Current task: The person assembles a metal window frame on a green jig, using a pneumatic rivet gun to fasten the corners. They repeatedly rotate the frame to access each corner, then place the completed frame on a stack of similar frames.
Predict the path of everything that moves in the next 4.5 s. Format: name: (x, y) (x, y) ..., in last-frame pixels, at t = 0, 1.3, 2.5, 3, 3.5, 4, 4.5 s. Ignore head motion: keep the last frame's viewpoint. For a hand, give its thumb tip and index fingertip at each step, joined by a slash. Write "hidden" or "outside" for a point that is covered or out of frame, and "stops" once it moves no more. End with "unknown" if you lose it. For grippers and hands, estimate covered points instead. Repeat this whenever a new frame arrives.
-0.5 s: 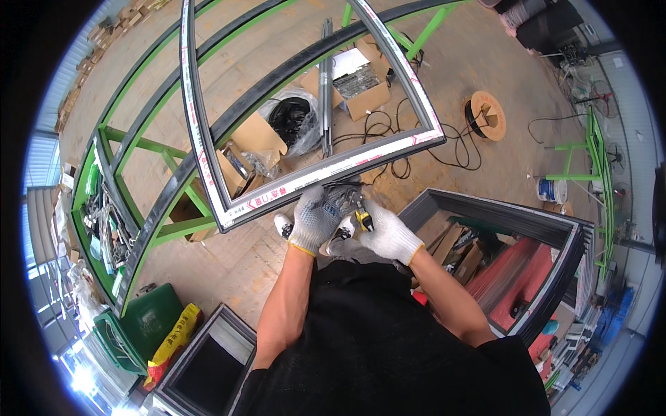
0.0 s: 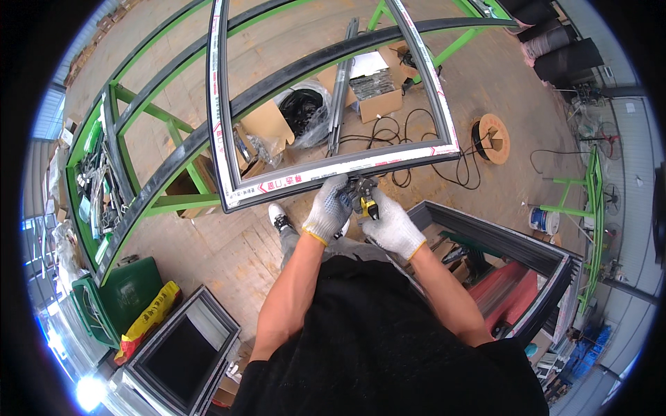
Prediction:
metal window frame with white tape: (328, 78) (327, 74) (345, 78) (327, 80) (330, 72) (344, 64) (331, 46)
yellow and black hand tool: (368, 202) (372, 193) (374, 228) (360, 189) (360, 190) (352, 218) (447, 112)
short black strip: hidden hidden (345, 167) hidden hidden hidden (197, 174)
left hand: (340, 172)/(352, 168) (338, 169)/(348, 165) (363, 174)/(372, 161) (384, 174)/(372, 159) (385, 173)/(375, 156) (320, 217)/(351, 205) (207, 183)/(204, 181)
right hand: (361, 219)/(364, 198) (374, 204)/(372, 191) (349, 223)/(358, 220) (345, 178)/(345, 178) (342, 179)/(345, 177) (319, 226)/(329, 205) (428, 114)/(432, 121)

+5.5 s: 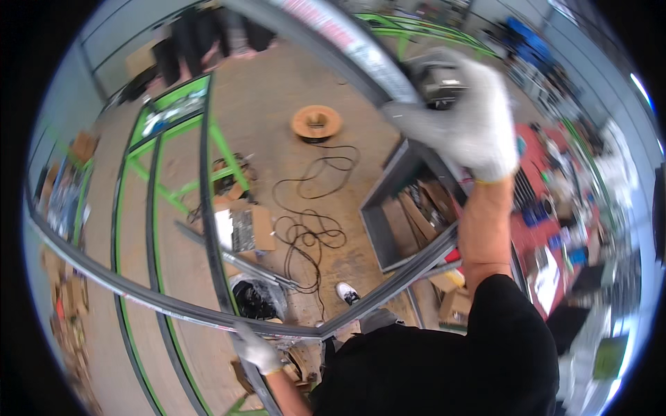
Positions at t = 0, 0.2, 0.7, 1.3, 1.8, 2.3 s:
metal window frame with white tape: (239, 177) (378, 177) (501, 312) (489, 323) (495, 304) (498, 298)
yellow and black hand tool: (441, 85) (599, 181) (559, 359) (501, 373) (506, 356) (504, 350)
left hand: (242, 325)/(237, 325) (187, 253)/(191, 249) (395, 231)/(389, 213) (456, 261)/(461, 246) (470, 249)/(468, 231) (476, 247)/(474, 234)
right hand: (366, 109)/(376, 73) (555, 170)/(583, 141) (547, 345)/(561, 341) (497, 366)/(507, 367) (505, 351)/(509, 356) (503, 343)/(505, 349)

